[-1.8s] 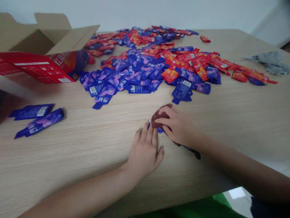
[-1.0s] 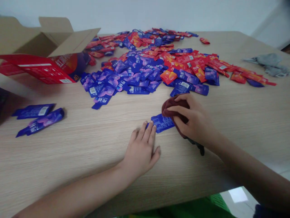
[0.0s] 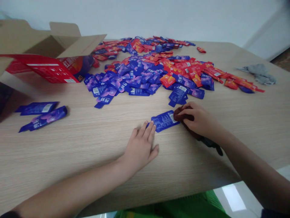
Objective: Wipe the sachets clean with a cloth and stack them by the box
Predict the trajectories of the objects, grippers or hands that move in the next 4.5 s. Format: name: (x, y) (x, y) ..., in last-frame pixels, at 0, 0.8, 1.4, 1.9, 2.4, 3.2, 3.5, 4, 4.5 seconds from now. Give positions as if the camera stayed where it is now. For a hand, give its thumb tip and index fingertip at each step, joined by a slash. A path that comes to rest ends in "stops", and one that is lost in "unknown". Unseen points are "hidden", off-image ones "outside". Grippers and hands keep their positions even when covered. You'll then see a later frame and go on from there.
dark reddish-brown cloth: (191, 124) (187, 124) (169, 124) (190, 126) (177, 127) (171, 125) (186, 126) (168, 127) (188, 126)
right hand: (182, 118)/(176, 117) (176, 115)/(176, 114) (160, 121)/(157, 120) (179, 115)/(176, 115) (168, 124)/(166, 123) (162, 121)/(159, 120) (177, 118)/(174, 117) (161, 120)/(160, 120) (177, 118)/(176, 118)

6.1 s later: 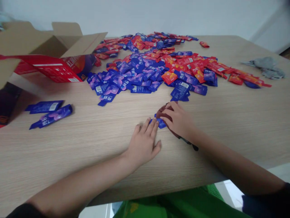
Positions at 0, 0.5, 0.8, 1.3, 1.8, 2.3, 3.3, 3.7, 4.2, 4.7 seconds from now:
dark reddish-brown cloth: (172, 122) (190, 121) (172, 122) (179, 124) (192, 123) (178, 124) (179, 123) (199, 122) (175, 121) (194, 122)
right hand: (163, 116)/(162, 115) (179, 112)/(179, 111) (164, 116)/(163, 115) (170, 118)/(170, 116) (181, 112)/(180, 111) (169, 121)/(168, 120) (170, 121)/(168, 120) (183, 113)/(183, 114) (166, 115)/(166, 116) (180, 112)/(181, 114)

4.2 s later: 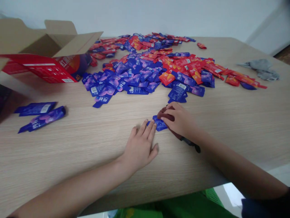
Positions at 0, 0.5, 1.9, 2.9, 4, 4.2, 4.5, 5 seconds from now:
dark reddish-brown cloth: (173, 123) (192, 124) (173, 127) (175, 126) (183, 125) (193, 131) (192, 127) (181, 125)
right hand: (164, 117)/(164, 117) (178, 114)/(179, 115) (162, 122)/(162, 120) (166, 125)/(163, 124) (175, 127)/(172, 126) (183, 125)/(180, 124) (178, 116)/(175, 113) (174, 115)/(169, 115)

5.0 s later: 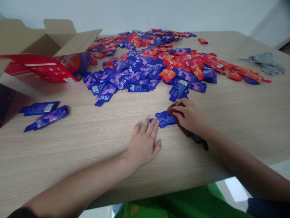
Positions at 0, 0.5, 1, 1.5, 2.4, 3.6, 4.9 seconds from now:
dark reddish-brown cloth: (183, 121) (179, 123) (183, 124) (184, 122) (194, 122) (169, 118) (187, 122)
right hand: (175, 112)/(171, 112) (169, 112)/(166, 111) (175, 116)/(171, 116) (174, 113)/(170, 111) (183, 112)/(180, 112) (163, 115)/(159, 115) (177, 113)/(175, 112)

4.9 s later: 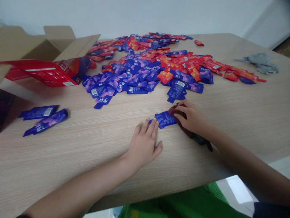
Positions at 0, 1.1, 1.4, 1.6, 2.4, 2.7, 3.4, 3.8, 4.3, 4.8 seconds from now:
dark reddish-brown cloth: (185, 122) (191, 124) (186, 120) (174, 125) (180, 121) (173, 123) (170, 125) (186, 124) (170, 123) (190, 122)
right hand: (176, 114)/(174, 113) (180, 115)/(177, 114) (174, 113)/(171, 111) (165, 122)/(162, 121) (170, 112)/(168, 111) (164, 117)/(162, 116) (163, 116)/(159, 115) (178, 113)/(174, 111) (163, 119)/(159, 117) (181, 111)/(177, 108)

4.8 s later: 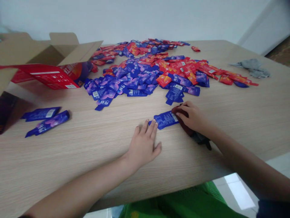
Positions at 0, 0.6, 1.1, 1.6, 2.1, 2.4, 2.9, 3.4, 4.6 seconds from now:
dark reddish-brown cloth: (188, 124) (181, 126) (180, 120) (180, 122) (165, 118) (178, 122) (167, 122) (190, 124) (171, 122)
right hand: (179, 113)/(175, 110) (171, 119)/(170, 117) (169, 110)/(167, 109) (171, 114)/(168, 113) (157, 119)/(156, 117) (170, 115)/(167, 111) (160, 122)/(158, 119) (179, 113)/(177, 111) (162, 117)/(161, 115)

